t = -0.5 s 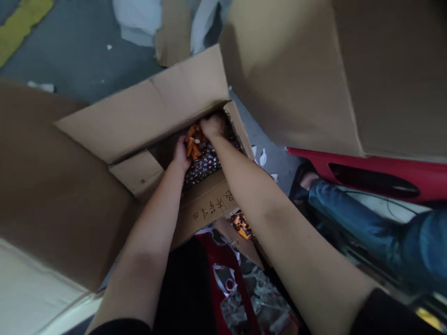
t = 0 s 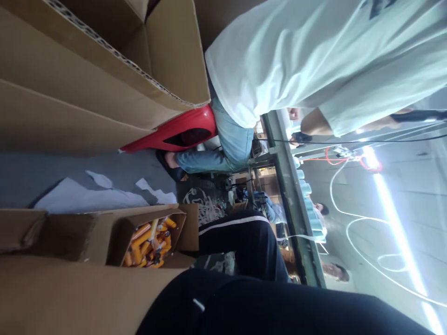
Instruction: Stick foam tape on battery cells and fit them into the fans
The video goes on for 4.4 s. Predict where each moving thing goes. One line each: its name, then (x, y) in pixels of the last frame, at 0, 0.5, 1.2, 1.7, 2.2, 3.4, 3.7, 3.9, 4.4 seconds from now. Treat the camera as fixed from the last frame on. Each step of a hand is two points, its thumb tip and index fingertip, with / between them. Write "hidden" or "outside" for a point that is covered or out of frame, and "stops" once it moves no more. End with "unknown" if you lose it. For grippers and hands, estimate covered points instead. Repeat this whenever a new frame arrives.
handful of orange battery cells: outside hidden hidden (114, 267) hidden hidden hidden hidden hidden

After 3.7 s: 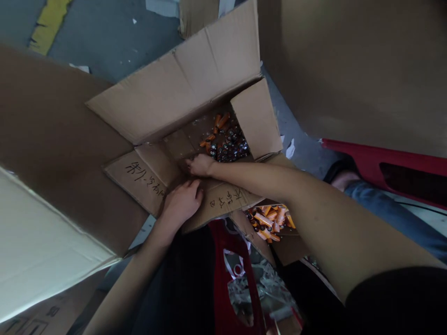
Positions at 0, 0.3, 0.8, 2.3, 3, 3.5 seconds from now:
large open cardboard box: (198, 144) (195, 146) (192, 142) (196, 152) (191, 144) (252, 159)
handful of orange battery cells: hidden (189, 160) (257, 208) hidden hidden hidden
handful of orange battery cells: hidden hidden hidden hidden (213, 151) (324, 299)
left hand: (200, 190)/(199, 186) (199, 190)/(199, 184) (204, 188)/(203, 185) (218, 192)/(216, 187) (214, 192)/(211, 186) (270, 228)/(259, 213)
right hand: (189, 169)/(190, 167) (195, 162)/(190, 163) (249, 216)/(235, 207) (203, 166)/(200, 161) (203, 132)/(201, 137) (329, 260)/(311, 256)

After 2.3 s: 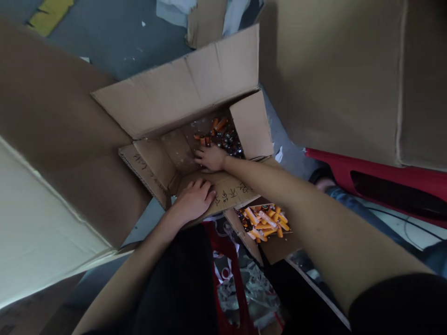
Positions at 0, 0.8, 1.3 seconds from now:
large open cardboard box: (196, 149) (191, 141) (251, 156)
handful of orange battery cells: hidden (211, 150) (308, 285)
left hand: (214, 190)/(212, 185) (210, 190)/(206, 184) (264, 220)/(253, 209)
right hand: (199, 164)/(196, 159) (203, 130)/(200, 136) (313, 249)/(297, 247)

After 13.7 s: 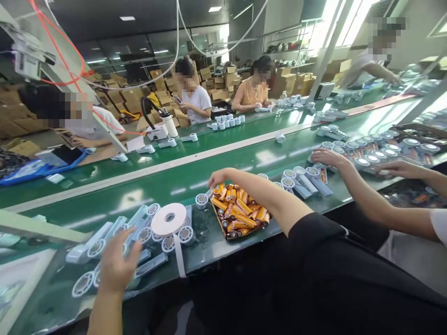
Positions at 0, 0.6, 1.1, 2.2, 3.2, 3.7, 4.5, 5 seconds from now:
white foam tape roll: (168, 219) (154, 208) (169, 225) (227, 203) (238, 208) stops
light blue fan housing: (203, 199) (215, 189) (215, 189) (215, 189) (192, 185) (205, 179) (225, 171) (254, 148)
left hand: (153, 241)/(154, 226) (177, 223)/(164, 214) (194, 238)/(180, 230) (222, 220)/(232, 206) (215, 195)/(209, 197) unknown
right hand: (207, 184)/(207, 179) (259, 212)/(246, 202) (247, 246)/(241, 233) (247, 199)/(239, 189) unknown

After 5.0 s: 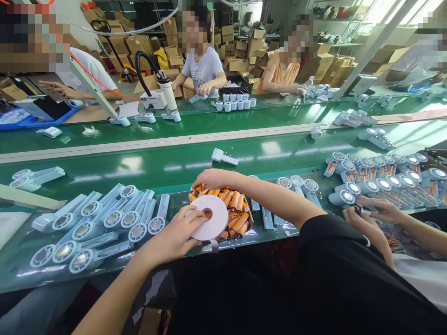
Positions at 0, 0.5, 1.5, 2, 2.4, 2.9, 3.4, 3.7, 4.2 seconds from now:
white foam tape roll: (207, 216) (173, 209) (183, 198) (210, 196) stops
light blue fan housing: (159, 218) (159, 218) (159, 218) (159, 218) (159, 218) (159, 218) (178, 189) (197, 173) (202, 174)
orange battery cell: hidden hidden (219, 183) (250, 161) (248, 183) (265, 191) (265, 183) (219, 164) (209, 166)
left hand: (194, 240)/(211, 221) (182, 226)/(179, 209) (194, 212)/(191, 197) (217, 222)/(215, 201) (232, 195)/(240, 192) (195, 237)/(193, 245) (168, 199)/(175, 197) (195, 176)/(197, 177) (202, 173)/(202, 172)
right hand: (203, 188)/(194, 188) (208, 195)/(208, 196) (214, 182)/(215, 176) (258, 151)/(256, 153) (251, 178)/(251, 176) (269, 189)/(265, 183) (263, 175)/(266, 169) (214, 160)/(217, 155) (204, 167)/(206, 163)

